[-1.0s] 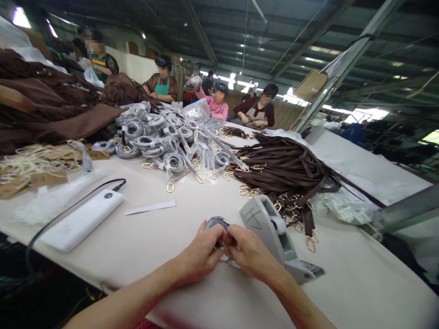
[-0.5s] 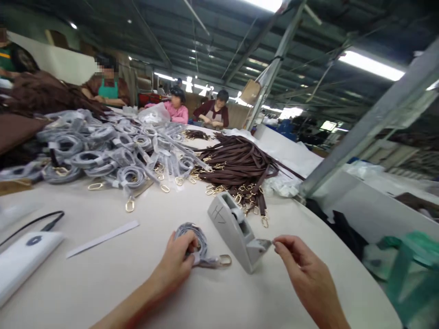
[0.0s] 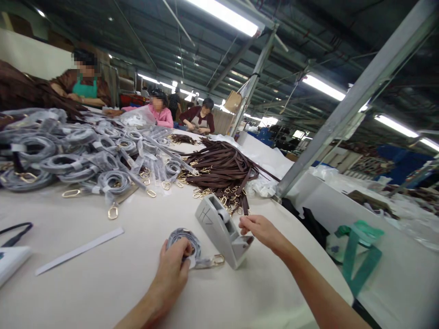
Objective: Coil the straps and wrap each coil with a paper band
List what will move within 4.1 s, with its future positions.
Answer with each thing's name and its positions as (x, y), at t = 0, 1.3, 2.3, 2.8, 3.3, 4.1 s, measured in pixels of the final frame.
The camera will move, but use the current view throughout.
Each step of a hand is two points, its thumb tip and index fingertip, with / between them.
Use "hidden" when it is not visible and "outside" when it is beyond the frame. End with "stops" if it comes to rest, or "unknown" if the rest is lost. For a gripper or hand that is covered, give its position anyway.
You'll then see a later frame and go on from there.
coiled plastic-wrapped strap with paper band: (184, 248) (183, 246) (183, 246) (185, 248) (186, 245) (165, 206)
left hand: (184, 263)/(189, 258) (184, 265)/(191, 253) (183, 264)/(193, 242) (183, 265)/(195, 258) (188, 261)/(196, 250) (168, 223)/(177, 217)
right hand: (241, 218)/(243, 231) (191, 253)/(196, 266) (187, 256)/(193, 260) (191, 273)/(202, 263) (195, 263)/(202, 248) (184, 223)/(194, 211)

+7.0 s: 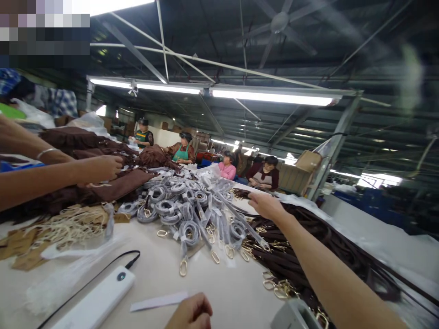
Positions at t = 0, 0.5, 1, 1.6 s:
plastic-wrapped strap with gold clasps: (246, 224) (246, 224) (242, 223) outside
right hand: (247, 202)/(249, 198) (252, 236)/(252, 234) (246, 239)/(249, 245) outside

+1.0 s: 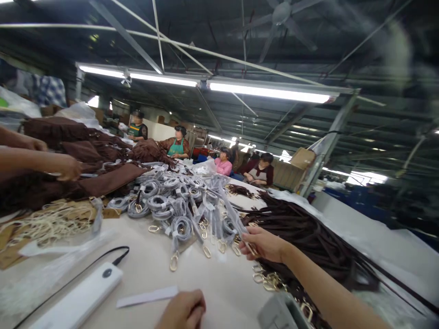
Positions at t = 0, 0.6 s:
plastic-wrapped strap with gold clasps: (235, 219) outside
left hand: (198, 311)/(204, 320) outside
right hand: (238, 235)/(241, 241) outside

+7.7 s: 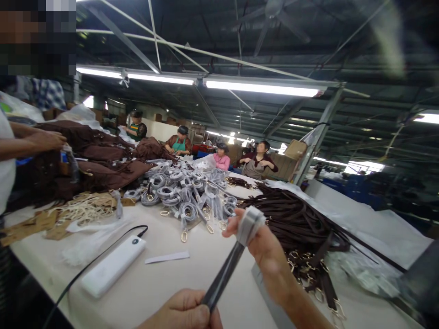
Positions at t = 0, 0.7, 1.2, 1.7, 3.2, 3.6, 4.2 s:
plastic-wrapped strap with gold clasps: (241, 238) outside (207, 314) (208, 276) hidden (249, 308) (217, 289)
left hand: (212, 308)/outside outside (156, 295)/(176, 266) (183, 303)/(186, 294) outside/(179, 300) (218, 317)/outside (224, 305)/(225, 298)

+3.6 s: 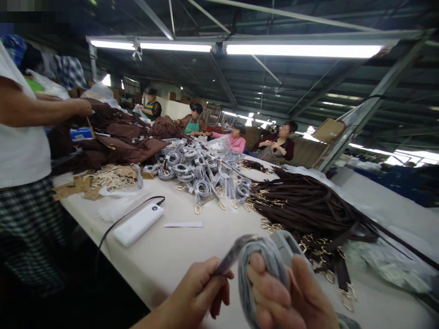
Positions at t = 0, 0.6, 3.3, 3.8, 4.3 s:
plastic-wrapped strap with gold clasps: (261, 274) (230, 254) (256, 312) (263, 320) (241, 291)
left hand: (230, 276)/(231, 294) (235, 268)/(236, 263) outside/(252, 313) (252, 314)/(260, 324) (227, 288)/(235, 244)

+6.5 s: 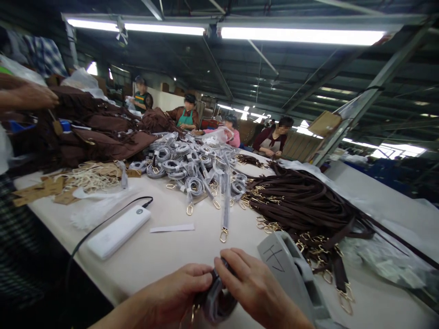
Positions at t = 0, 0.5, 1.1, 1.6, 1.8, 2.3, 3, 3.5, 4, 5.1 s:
plastic-wrapped strap with gold clasps: (219, 294) (202, 276) (156, 252) (122, 235) (123, 233) (157, 223) (190, 229) (200, 236) (199, 239) (192, 236)
white and brown paper band: (172, 228) (172, 228) (172, 228) (163, 232) (175, 230) (204, 250) (211, 253) (191, 230) (206, 248) (200, 240)
left hand: (217, 282)/(226, 288) (194, 265)/(202, 265) unknown
right hand: (225, 272)/(215, 263) (206, 259)/(201, 251) (174, 234)/(173, 234) (170, 236)/(173, 234) (181, 229)/(179, 232) (191, 241)/(199, 250) (207, 246)/(210, 256) (200, 235)/(201, 251) (200, 245)/(201, 245) (204, 244)/(202, 247)

